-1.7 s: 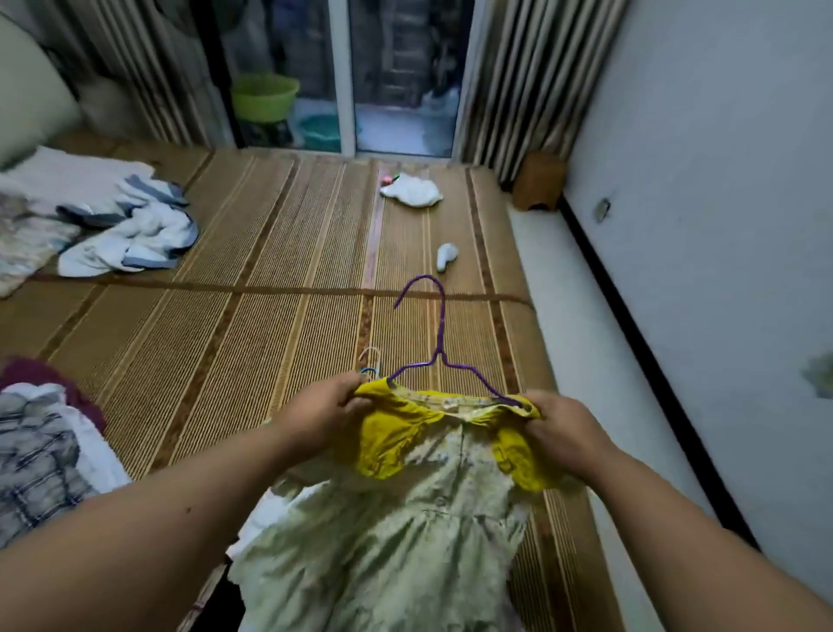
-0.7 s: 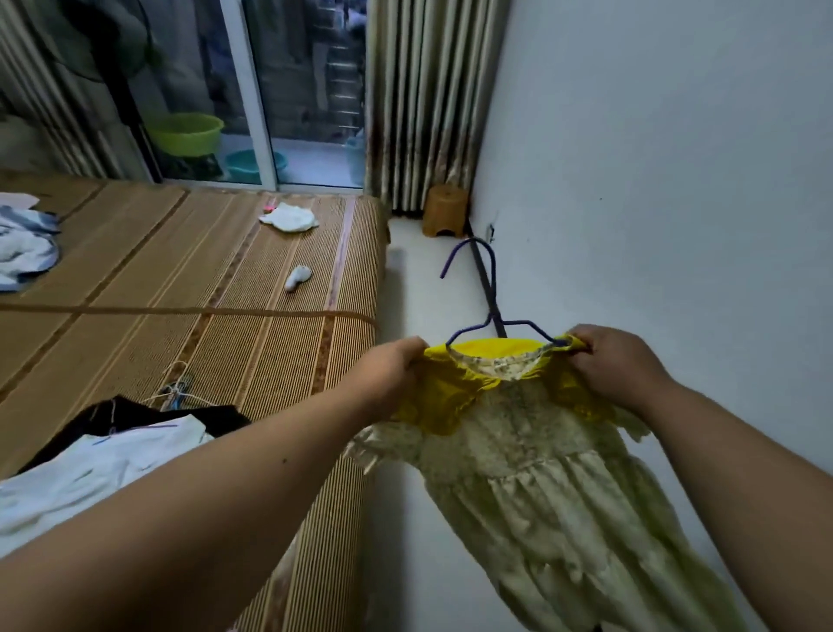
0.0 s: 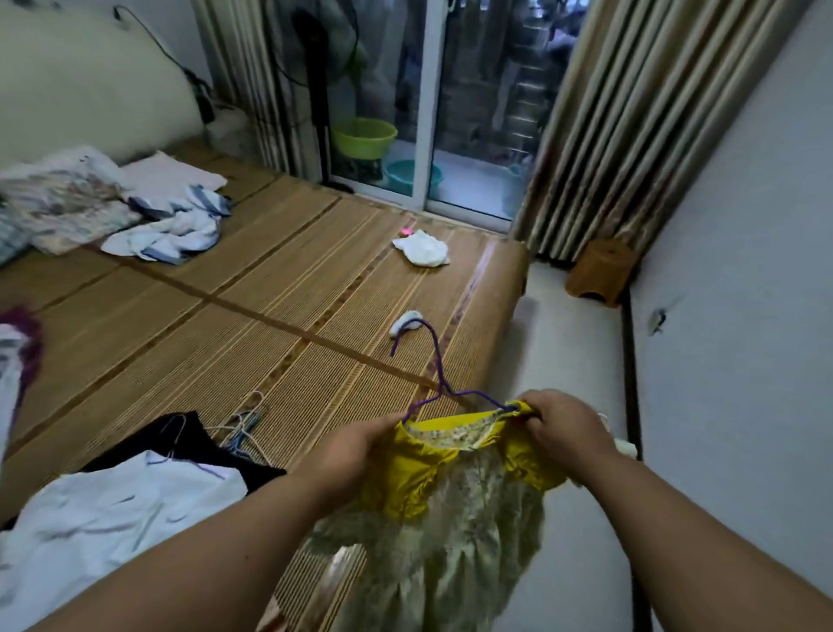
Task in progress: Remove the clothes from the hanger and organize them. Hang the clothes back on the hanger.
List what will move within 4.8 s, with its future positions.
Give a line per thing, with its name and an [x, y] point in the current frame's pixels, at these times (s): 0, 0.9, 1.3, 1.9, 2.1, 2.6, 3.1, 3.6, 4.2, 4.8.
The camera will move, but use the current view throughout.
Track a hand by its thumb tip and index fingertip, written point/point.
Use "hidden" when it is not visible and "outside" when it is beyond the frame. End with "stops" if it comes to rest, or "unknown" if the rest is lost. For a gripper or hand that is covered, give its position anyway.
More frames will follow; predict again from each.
pale green dress with yellow collar on hanger: [449, 521] [367, 411] [357, 423] [342, 413] stops
white shirt on purple hanger: [111, 528] [111, 528] [111, 528] [111, 528] [111, 528] [87, 589] [42, 599] [64, 603] [84, 602] outside
black skirt on hanger: [169, 440] [169, 440] [169, 440] [169, 440] [169, 440] [169, 440] [169, 440] [217, 490] [174, 483] outside
left hand: [374, 442]/[410, 406] [294, 399]/[294, 395] [286, 415]/[261, 408] [183, 551]/[163, 533] [138, 581]/[119, 566] [155, 567]/[131, 556] [79, 516]/[69, 505] [136, 488]/[141, 471] [35, 506]/[38, 483] outside
right hand: [524, 415]/[509, 413] [347, 349]/[347, 350] [331, 377]/[315, 360] [234, 472]/[222, 449] [210, 487]/[203, 465] [202, 482]/[198, 479] [119, 530]/[100, 526] [230, 444]/[238, 440] [162, 436]/[152, 434] outside

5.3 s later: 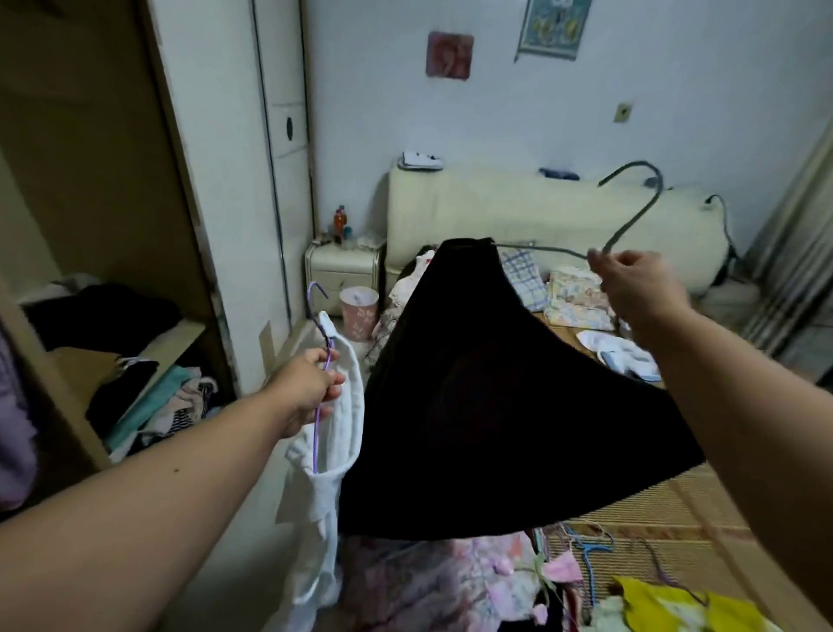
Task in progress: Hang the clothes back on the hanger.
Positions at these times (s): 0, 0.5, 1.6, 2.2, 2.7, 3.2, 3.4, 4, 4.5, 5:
white shirt on purple hanger: [319, 489] [368, 452] [422, 474] stops
black skirt on hanger: [488, 424] [581, 485] [656, 536] [792, 491] outside outside outside outside outside outside
left hand: [331, 371]/[342, 353] [414, 339]/[422, 325] [642, 389]/[651, 381] outside outside outside [782, 591]/[775, 592] [646, 594]/[632, 569] [597, 583]/[584, 553] [496, 579]/[489, 551]
right hand: [589, 243]/[592, 280] [697, 318]/[702, 353] [758, 390]/[761, 410] outside outside outside outside [698, 597]/[702, 584] [642, 579]/[646, 556] [554, 573]/[576, 570]

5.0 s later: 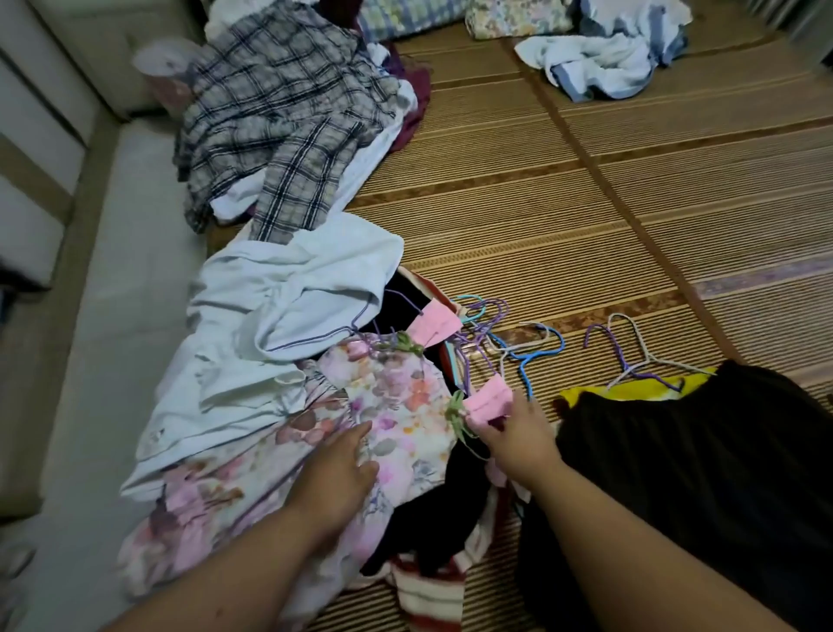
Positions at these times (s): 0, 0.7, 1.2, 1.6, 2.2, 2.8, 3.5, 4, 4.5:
pink floral dress on hanger: [332, 450] [343, 442] [401, 438] [365, 454] hidden hidden outside [732, 529] [688, 516]
left hand: [375, 463]/[368, 418] [414, 398]/[412, 359] [434, 346]/[423, 295] [403, 216]/[409, 230] unknown
right hand: [470, 421]/[506, 401] [457, 435]/[451, 429] [518, 399]/[504, 389] [597, 354]/[584, 345] unknown

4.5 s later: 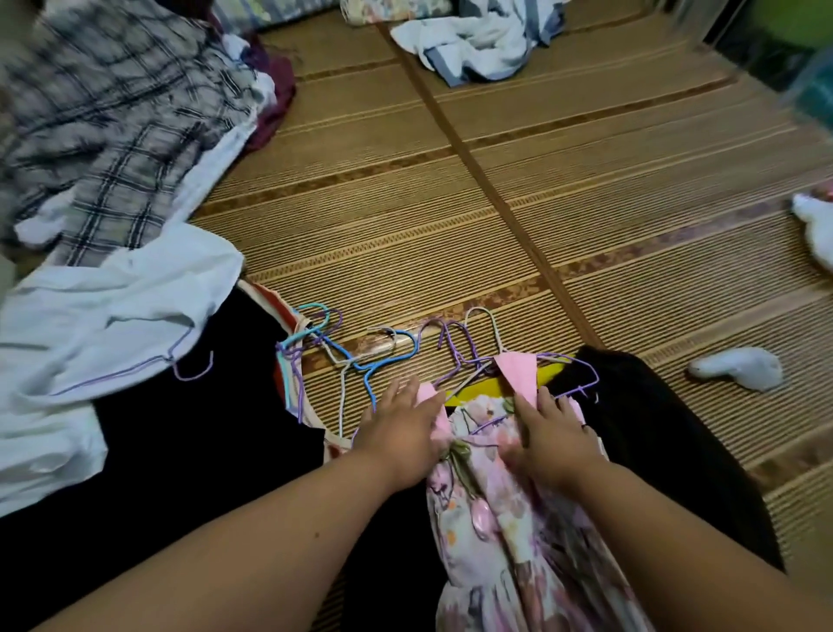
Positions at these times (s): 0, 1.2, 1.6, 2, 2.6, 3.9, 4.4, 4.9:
pink floral dress on hanger: [521, 528] [549, 525] stops
black top on purple hanger: [182, 450] [157, 511] [185, 458] [165, 466] [40, 576] outside outside outside
red and cream striped garment on hanger: [276, 306] outside outside outside [154, 525] [125, 528] [6, 533] outside
black and white checkered dress on blue hanger: hidden hidden hidden hidden [201, 461] [182, 484] [43, 507] outside
white top with lavender trim on teal hanger: [292, 384] [292, 384] [292, 384] [271, 380] [164, 383] [164, 367] [83, 302] [57, 261]
left hand: [445, 438]/[443, 384] [213, 584]/[228, 519] [170, 517]/[196, 462] [208, 484]/[217, 430] [130, 466]/[138, 435] [100, 473]/[97, 455] outside outside
right hand: [496, 440]/[513, 385] [284, 475]/[310, 455] [294, 473]/[313, 455] [258, 489]/[270, 475] [131, 513]/[143, 478] [254, 431]/[263, 441] [234, 401]/[246, 386] [20, 321]/[19, 290]

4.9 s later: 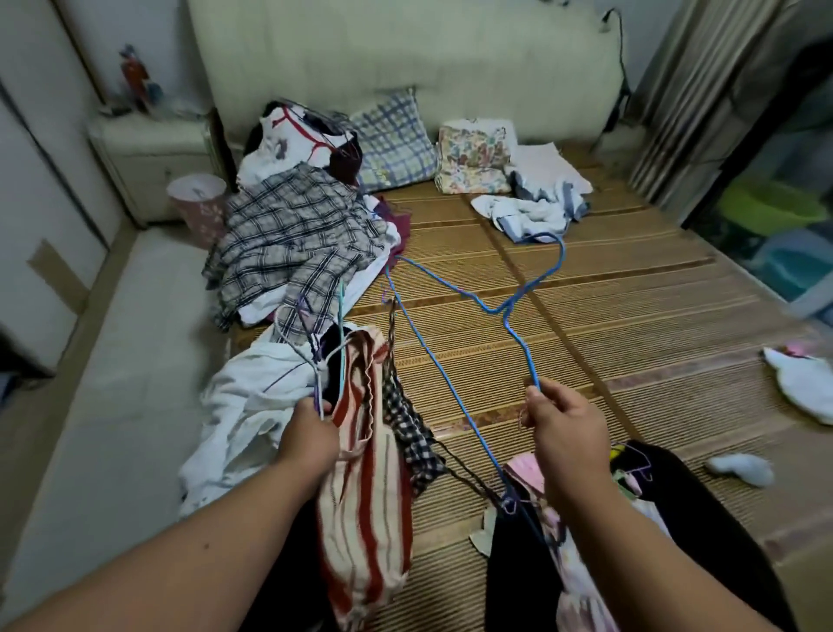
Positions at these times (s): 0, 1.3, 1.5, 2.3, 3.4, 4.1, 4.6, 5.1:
black top on purple hanger: [293, 580] [373, 496] stops
red and cream striped garment on hanger: [364, 482] [428, 589] stops
black and white checkered dress on blue hanger: [414, 437] [706, 400] outside outside [611, 566] [647, 631] stops
white top with lavender trim on teal hanger: [338, 345] [433, 487] stops
left hand: [324, 420]/[327, 406] [598, 234]/[592, 128] [735, 170]/[739, 108] [733, 499]/[722, 510] [546, 492]/[533, 461] [320, 548]/[336, 489] outside/[121, 552] [4, 520]/[81, 436]
right hand: [530, 385]/[524, 376] outside outside outside [574, 480]/[577, 460] [391, 520]/[405, 466] outside/[290, 566] [117, 559]/[203, 469]

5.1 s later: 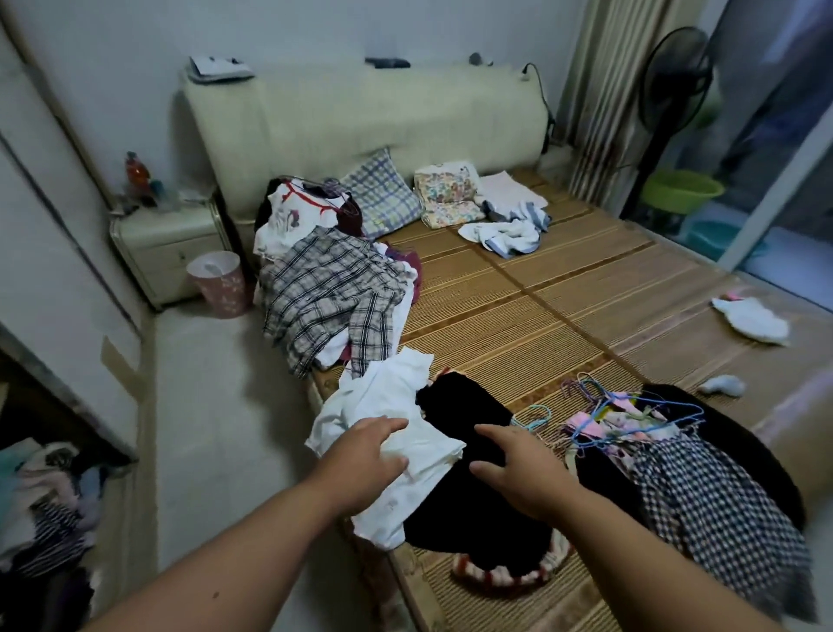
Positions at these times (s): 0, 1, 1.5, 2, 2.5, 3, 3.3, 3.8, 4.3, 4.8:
white shirt on purple hanger: [384, 417] [384, 417] [384, 417] [385, 400] [374, 362] [404, 378] [422, 396] [418, 398] [407, 394] [421, 400]
black top on purple hanger: [469, 482] [469, 482] [469, 482] [469, 482] [469, 482] [469, 482] [469, 482] [478, 487] [465, 432] [471, 454]
left hand: [405, 453]/[408, 411] [325, 351]/[337, 344] [341, 375]/[354, 374] [366, 345]/[374, 350] [413, 295]/[422, 299] [452, 330]/[449, 340] [477, 374]/[482, 385] [474, 365]/[482, 374] [463, 345]/[474, 348] [481, 370]/[488, 376]
right hand: [469, 457]/[474, 415] [353, 366]/[368, 358] [351, 391]/[370, 379] [364, 366]/[386, 361] [408, 318]/[413, 319] [467, 384]/[481, 391] [518, 450]/[535, 454] [519, 442]/[516, 443] [484, 393]/[481, 387] [519, 443]/[535, 449]

